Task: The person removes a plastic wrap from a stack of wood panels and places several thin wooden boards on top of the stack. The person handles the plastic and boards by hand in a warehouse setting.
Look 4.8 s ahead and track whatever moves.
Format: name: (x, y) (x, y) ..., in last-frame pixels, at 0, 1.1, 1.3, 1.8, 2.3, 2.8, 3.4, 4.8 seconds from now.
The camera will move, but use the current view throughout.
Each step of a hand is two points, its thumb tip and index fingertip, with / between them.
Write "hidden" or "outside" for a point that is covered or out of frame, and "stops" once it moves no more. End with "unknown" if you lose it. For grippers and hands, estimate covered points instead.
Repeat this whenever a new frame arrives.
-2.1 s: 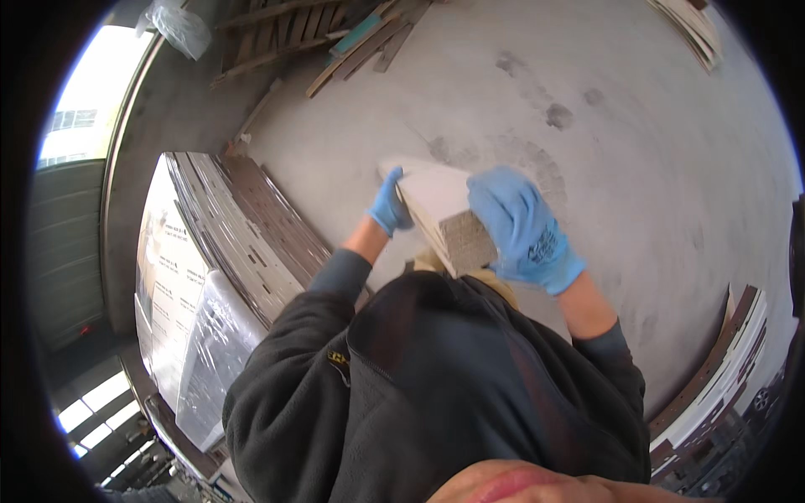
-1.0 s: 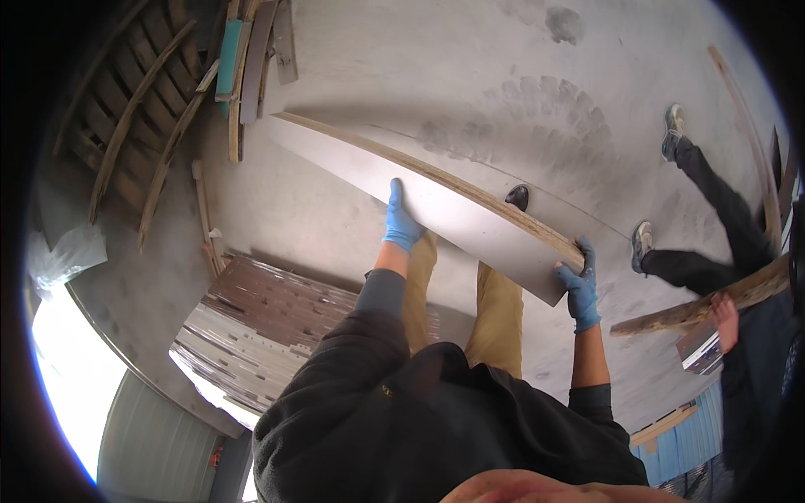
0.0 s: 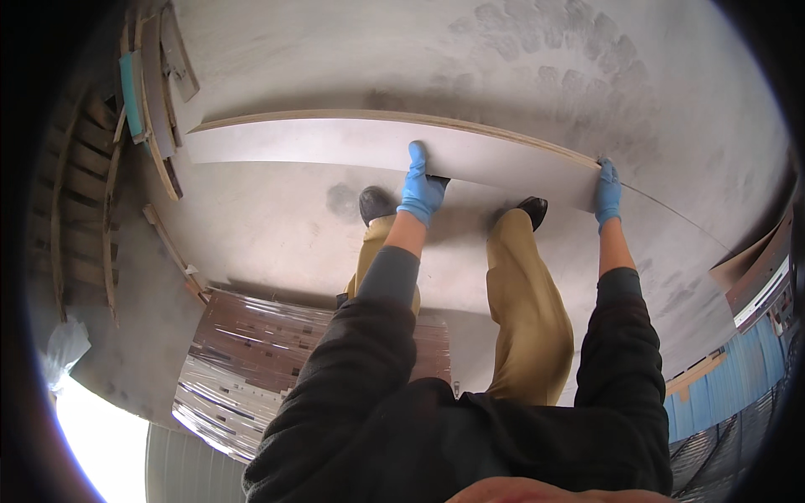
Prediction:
long pale laminated boards: (415, 141) (402, 108) (417, 101) (436, 82) stops
left hand: (413, 146)/(431, 142) (339, 83)/(342, 103) (346, 68)/(352, 89) (384, 162)/(340, 162) (399, 307)/(368, 266) (487, 478)/(444, 410) (420, 489)/(393, 434) (539, 463)/(522, 439)
right hand: (603, 160)/(599, 160) (598, 139)/(591, 147) (606, 130)/(606, 145) (593, 208)/(603, 207) (595, 326)/(596, 313) (677, 377)/(675, 357) (598, 423)/(594, 410) (653, 426)/(649, 417)

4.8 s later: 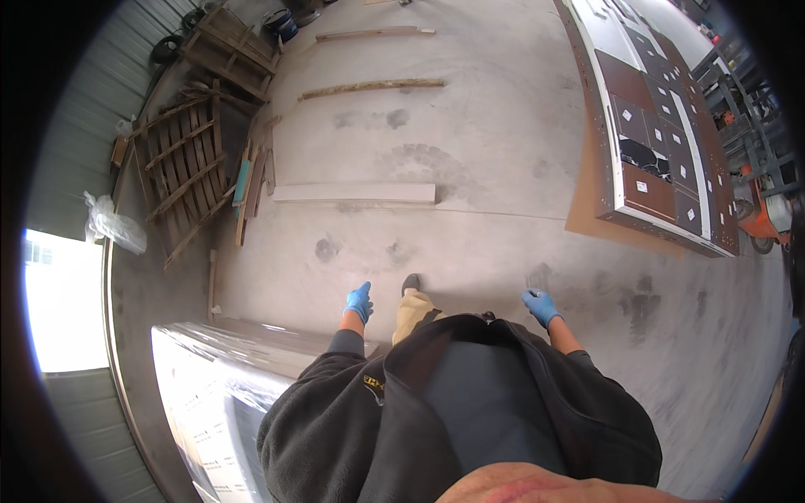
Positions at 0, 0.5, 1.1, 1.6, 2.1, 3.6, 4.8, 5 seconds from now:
left hand: (369, 281)/(367, 289) (455, 318)/(447, 322) (541, 382)/(540, 389) (625, 378)/(622, 385) (653, 394)/(647, 400) (717, 349)/(715, 354) (765, 307)/(760, 308) (763, 306)/(757, 307)
right hand: (524, 293)/(523, 299) (589, 355)/(588, 358) (644, 359)/(639, 359) (687, 362)/(684, 367) (705, 354)/(701, 355) (741, 336)/(738, 338) (749, 338)/(746, 341) (751, 339)/(748, 339)

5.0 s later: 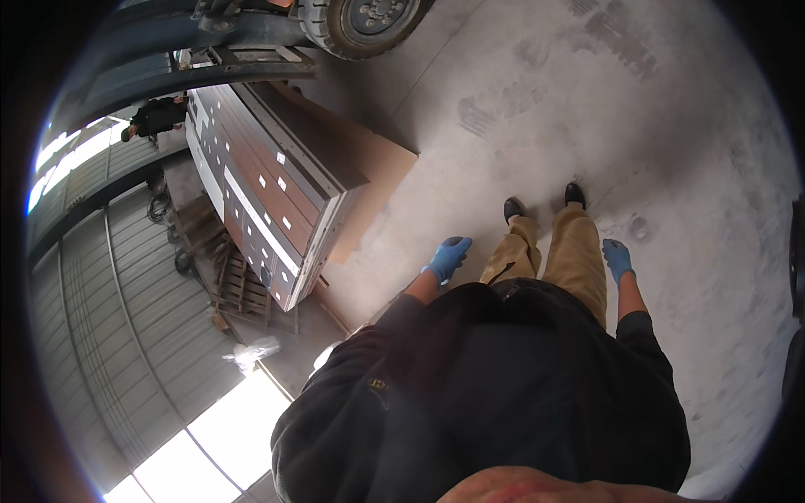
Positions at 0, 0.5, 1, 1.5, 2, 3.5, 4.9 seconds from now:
left hand: (470, 240)/(467, 240) (471, 225)/(470, 227) (469, 214)/(470, 219) (460, 224)/(463, 228) (466, 212)/(470, 217) (458, 225)/(466, 229) (431, 231)/(441, 234)
right hand: (602, 241)/(602, 240) (602, 226)/(602, 226) (605, 191)/(605, 196) (584, 180)/(585, 184) (597, 173)/(599, 179) (574, 133)/(581, 138) (540, 144)/(548, 149)

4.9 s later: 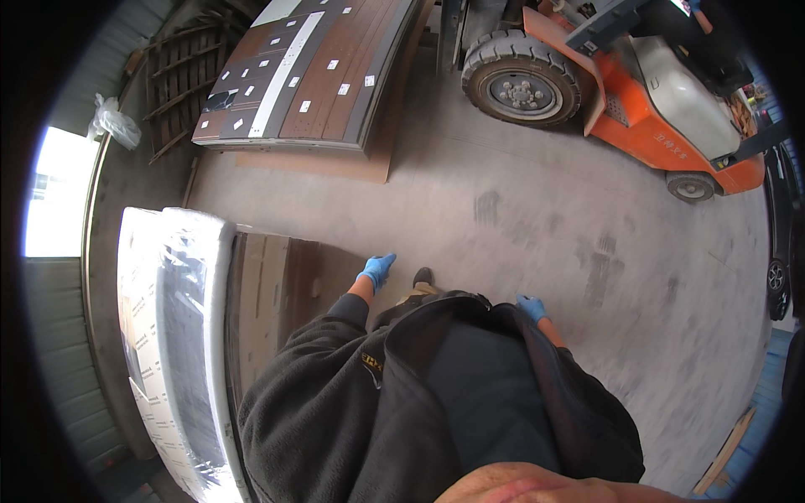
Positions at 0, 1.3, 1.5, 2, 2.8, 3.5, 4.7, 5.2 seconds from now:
left hand: (395, 254)/(390, 260) (395, 243)/(394, 251) (395, 242)/(393, 250) (391, 239)/(387, 247) (388, 238)/(384, 246) (389, 236)/(386, 244) (390, 235)/(388, 244) (397, 235)/(392, 243)
right hand: (517, 295)/(516, 302) (521, 280)/(520, 287) (520, 279)/(520, 287) (515, 278)/(514, 285) (509, 276)/(509, 286) (509, 278)/(509, 287) (502, 274)/(502, 281) (508, 275)/(509, 283)

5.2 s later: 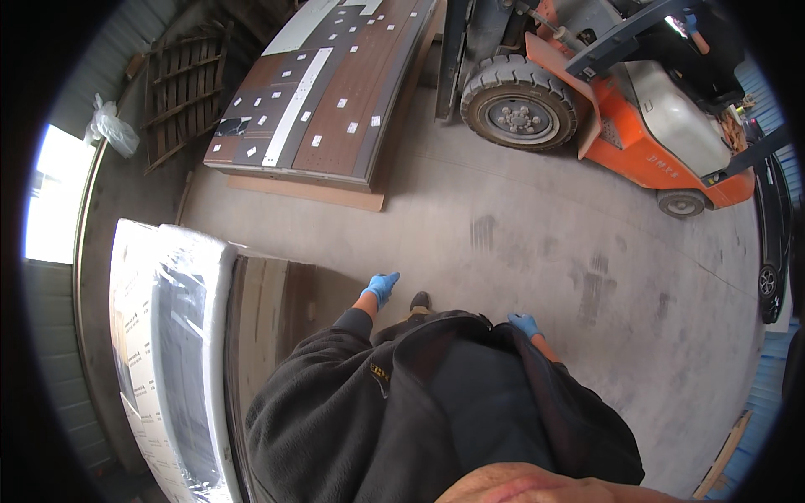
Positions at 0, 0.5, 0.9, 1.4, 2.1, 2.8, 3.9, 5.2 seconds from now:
left hand: (400, 273)/(394, 281) (413, 268)/(406, 274) (438, 261)/(430, 266) (478, 235)/(465, 232) (500, 216)/(491, 228) (385, 179)/(380, 193) (221, 147)/(224, 149) (121, 188)/(124, 190)
right hand: (509, 313)/(509, 320) (515, 313)/(513, 320) (512, 308)/(511, 312) (502, 278)/(500, 278) (502, 233)/(506, 213) (419, 158)/(401, 156) (230, 133)/(232, 142) (109, 132)/(114, 123)

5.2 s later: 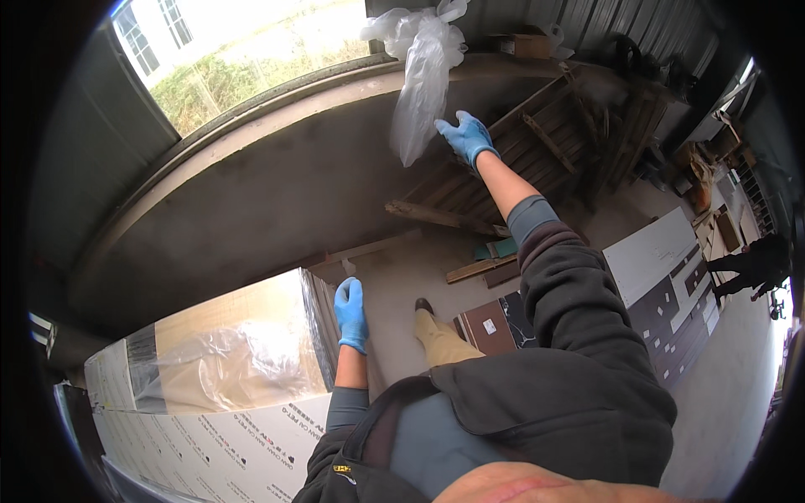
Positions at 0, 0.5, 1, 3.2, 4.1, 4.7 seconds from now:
translucent white plastic wrap: (423, 63) (416, 43) (438, 50) outside (664, 493) (583, 456)
left hand: (355, 283)/(355, 280) (352, 160)/(349, 159) (423, 61)/(418, 65) (655, 393)/(651, 393) (777, 380)/(772, 363) (695, 351)/(706, 338)
right hand: (437, 124)/(459, 113) (417, 48)/(442, 33) (543, 47)/(548, 40) unknown

